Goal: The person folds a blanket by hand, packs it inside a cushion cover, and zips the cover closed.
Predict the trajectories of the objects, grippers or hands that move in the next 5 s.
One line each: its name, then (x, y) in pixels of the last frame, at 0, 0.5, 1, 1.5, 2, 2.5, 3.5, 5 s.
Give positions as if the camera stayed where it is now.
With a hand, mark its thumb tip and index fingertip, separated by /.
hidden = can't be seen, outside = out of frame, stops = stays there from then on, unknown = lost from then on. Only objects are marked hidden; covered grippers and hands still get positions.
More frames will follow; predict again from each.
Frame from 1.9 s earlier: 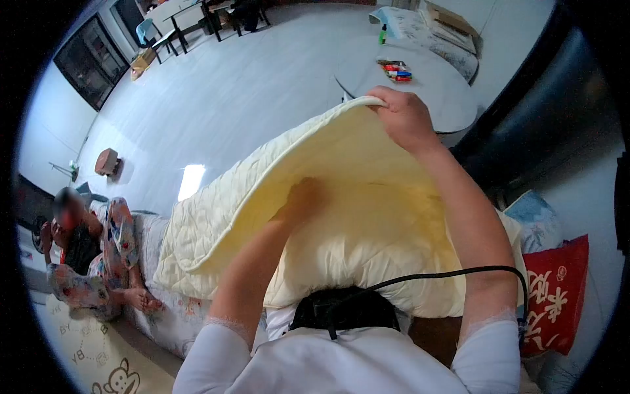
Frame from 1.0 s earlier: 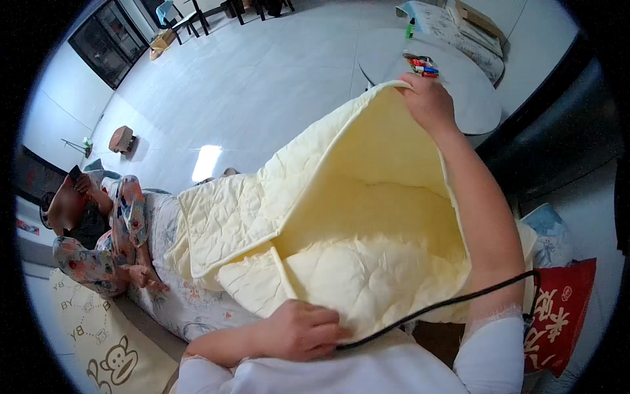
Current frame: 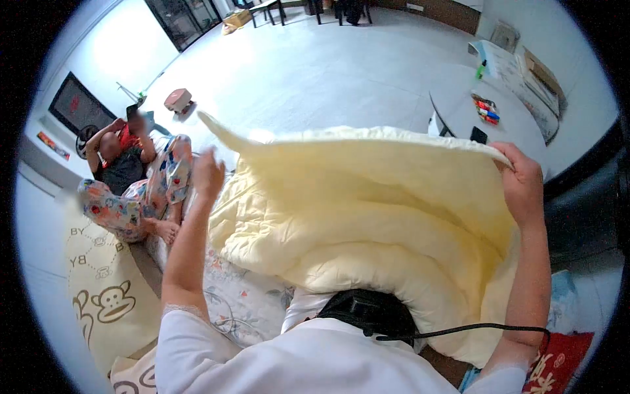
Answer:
pale yellow quilted blanket with attached blue cushion cover: (369, 222) (364, 223) (345, 230) (379, 236) (442, 263) (446, 267) (425, 262) (377, 248)
left hand: (222, 165)/(213, 149) (265, 178)/(259, 169) (243, 204)/(233, 194) (349, 213)/(353, 200) (357, 230)/(360, 214) (320, 217)/(338, 211) (313, 247)/(314, 230) (258, 206)/(264, 208)
right hand: (496, 158)/(493, 146) (484, 181)/(476, 164) (432, 208)/(422, 194) (422, 224)/(417, 208) (456, 293)/(475, 273) (483, 325)/(502, 336) (550, 333)/(552, 333) (402, 264)/(404, 243)

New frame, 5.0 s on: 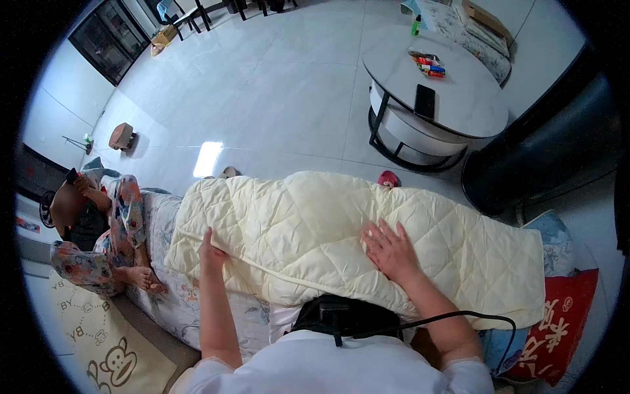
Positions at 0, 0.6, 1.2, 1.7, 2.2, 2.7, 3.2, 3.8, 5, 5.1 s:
pale yellow quilted blanket with attached blue cushion cover: (340, 241) (337, 242) (324, 230) (357, 101) outside (462, 163) (353, 297) (376, 266) (386, 255) (386, 257)
left hand: (210, 229)/(217, 229) (194, 270)/(196, 266) (130, 93)/(138, 90) unknown
right hand: (369, 253)/(365, 231) (371, 259)/(367, 239) (418, 297)/(429, 254) unknown

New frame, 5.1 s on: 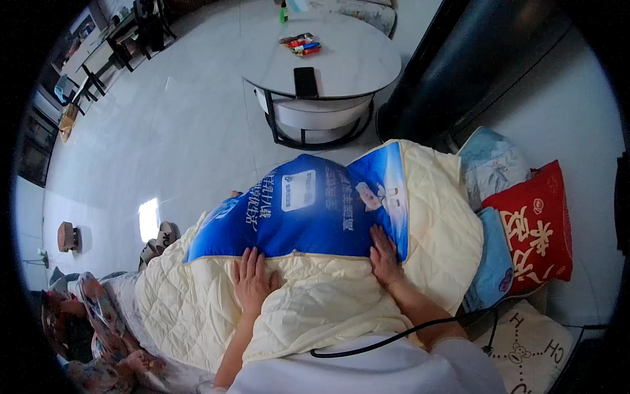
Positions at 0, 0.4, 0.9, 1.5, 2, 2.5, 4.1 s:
pale yellow quilted blanket with attached blue cushion cover: (315, 251) (304, 255) (298, 255) (276, 271) (258, 278) (259, 282) (284, 323)
left hand: (274, 273)/(261, 256) (270, 271)/(256, 254) (265, 264)/(259, 256) (255, 297)/(242, 280) (230, 360)/(228, 358) (98, 297)/(105, 280) outside
right hand: (371, 249)/(374, 229) (358, 253)/(362, 226) (341, 250)/(337, 240) (355, 260)/(356, 264) (359, 212)/(367, 213) (503, 152)/(484, 149) (375, 308)/(372, 298)

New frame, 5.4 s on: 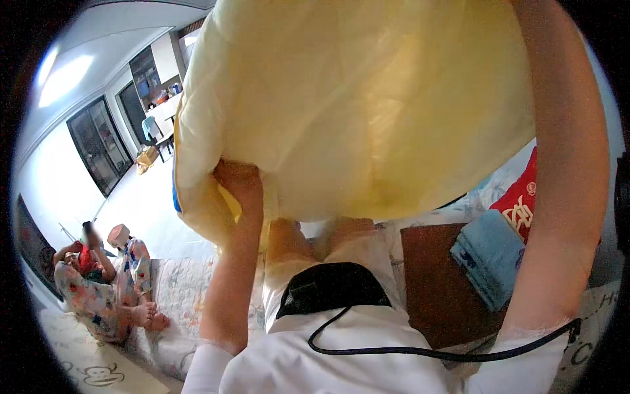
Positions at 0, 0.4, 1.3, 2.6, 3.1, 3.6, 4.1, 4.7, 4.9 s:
pale yellow quilted blanket with attached blue cushion cover: hidden hidden (282, 131) (327, 284) stops

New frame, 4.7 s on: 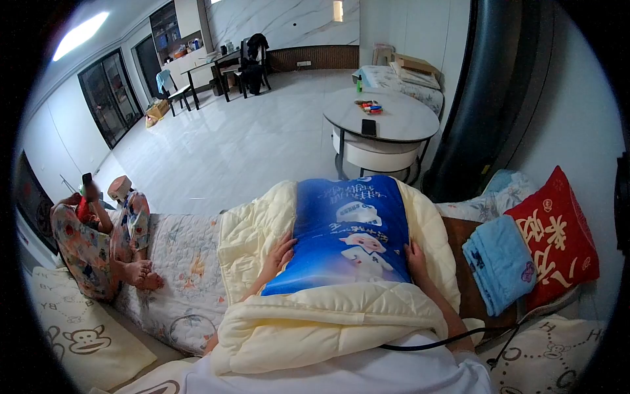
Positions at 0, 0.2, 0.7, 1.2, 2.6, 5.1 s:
pale yellow quilted blanket with attached blue cushion cover: (339, 264) (339, 264) (339, 264) (339, 264) (340, 260) (240, 176)
left hand: (291, 252)/(295, 240) (291, 252)/(295, 240) (291, 251)/(295, 240) (292, 252)/(295, 240) (297, 218)/(293, 215) unknown
right hand: (405, 244)/(406, 239) (405, 243)/(405, 239) (404, 244)/(406, 238) (405, 244)/(407, 239) (400, 222)/(405, 220) unknown

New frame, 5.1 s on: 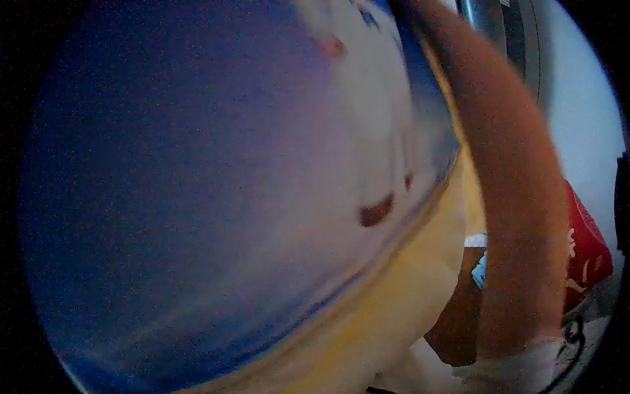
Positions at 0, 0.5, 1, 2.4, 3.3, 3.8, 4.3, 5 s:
pale yellow quilted blanket with attached blue cushion cover: (266, 207) (327, 259) (308, 250) (387, 220) (343, 157) (326, 157) (309, 157) (397, 259)
left hand: outside (278, 203)/(275, 203) (232, 266)/(228, 262) (347, 228)/(355, 216) (240, 241)/(242, 233) unknown
right hand: outside (319, 218)/(314, 213) (318, 250)/(310, 252) (449, 247)/(447, 232) (452, 79)/(455, 79) unknown

